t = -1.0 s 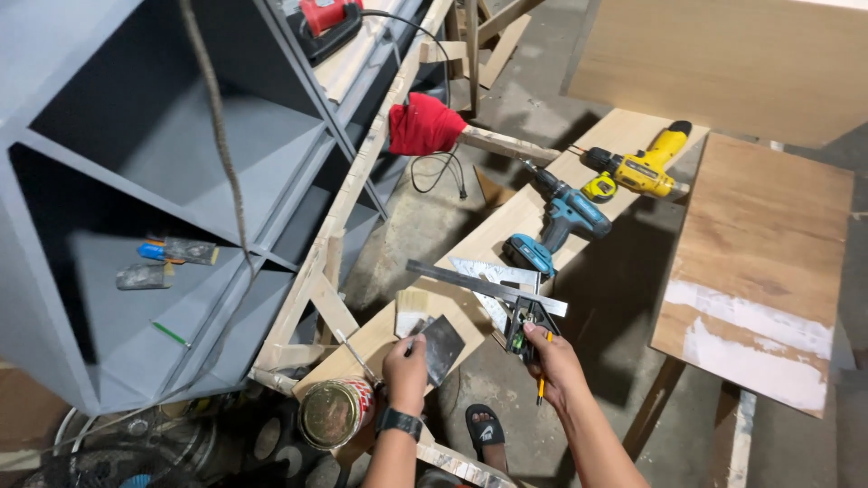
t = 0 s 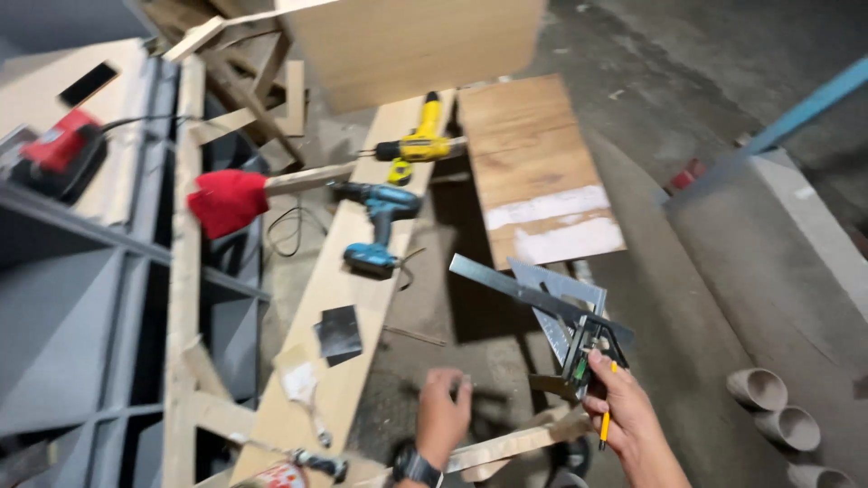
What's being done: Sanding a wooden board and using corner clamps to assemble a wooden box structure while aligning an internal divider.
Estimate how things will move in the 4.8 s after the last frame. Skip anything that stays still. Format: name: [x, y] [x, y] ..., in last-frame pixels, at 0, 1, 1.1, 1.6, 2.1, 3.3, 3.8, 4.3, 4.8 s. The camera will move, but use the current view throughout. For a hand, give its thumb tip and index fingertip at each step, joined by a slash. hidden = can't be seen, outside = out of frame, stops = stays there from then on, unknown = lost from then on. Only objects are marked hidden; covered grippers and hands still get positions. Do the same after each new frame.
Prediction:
bunch of combination square, triangle square and pencil: [570, 323] [766, 181] [749, 161] [711, 20] outside outside outside outside outside
red corner clamp: hidden hidden hidden [452, 8] [452, 8] [452, 8] outside outside outside
left hand: [466, 383]/[463, 377] [707, 249]/[703, 249] [700, 222]/[698, 223] [694, 75]/[685, 80] outside outside outside outside outside
right hand: [592, 349]/[600, 366] [803, 197]/[787, 206] [788, 174]/[775, 181] [744, 24]/[752, 34] outside outside outside outside outside

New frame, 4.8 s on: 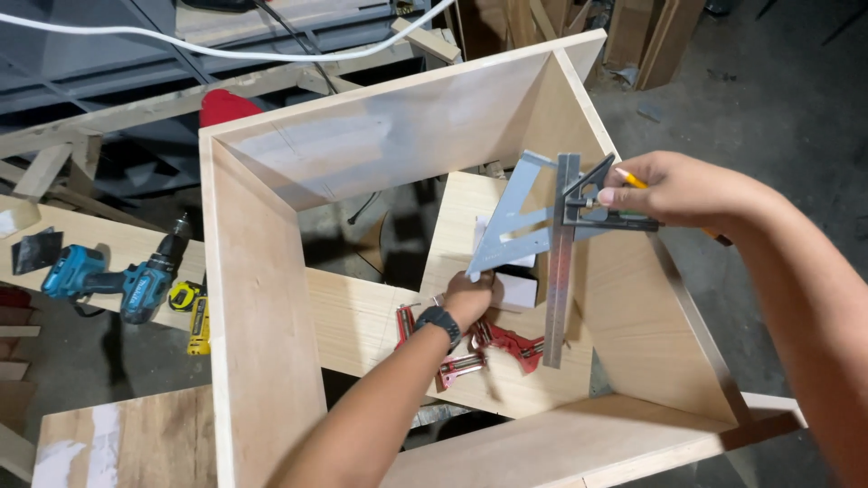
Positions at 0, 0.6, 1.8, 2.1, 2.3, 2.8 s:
bunch of combination square, triangle square and pencil: [556, 220] [500, 209] [510, 260] [508, 259] [506, 256] [501, 269]
small open cardboard box with white flaps: [507, 278] [395, 288] [439, 281] [466, 206] [476, 184] [475, 191]
left hand: [488, 273]/[492, 286] [370, 288]/[369, 302] [416, 275]/[398, 288] [442, 210]/[426, 228] [455, 192]/[440, 211] [439, 217]/[419, 222]
right hand: [598, 197]/[623, 214] [513, 170]/[519, 163] [529, 229]/[530, 233] [527, 214]/[522, 208] [541, 218]/[530, 221] [509, 236]/[507, 240]

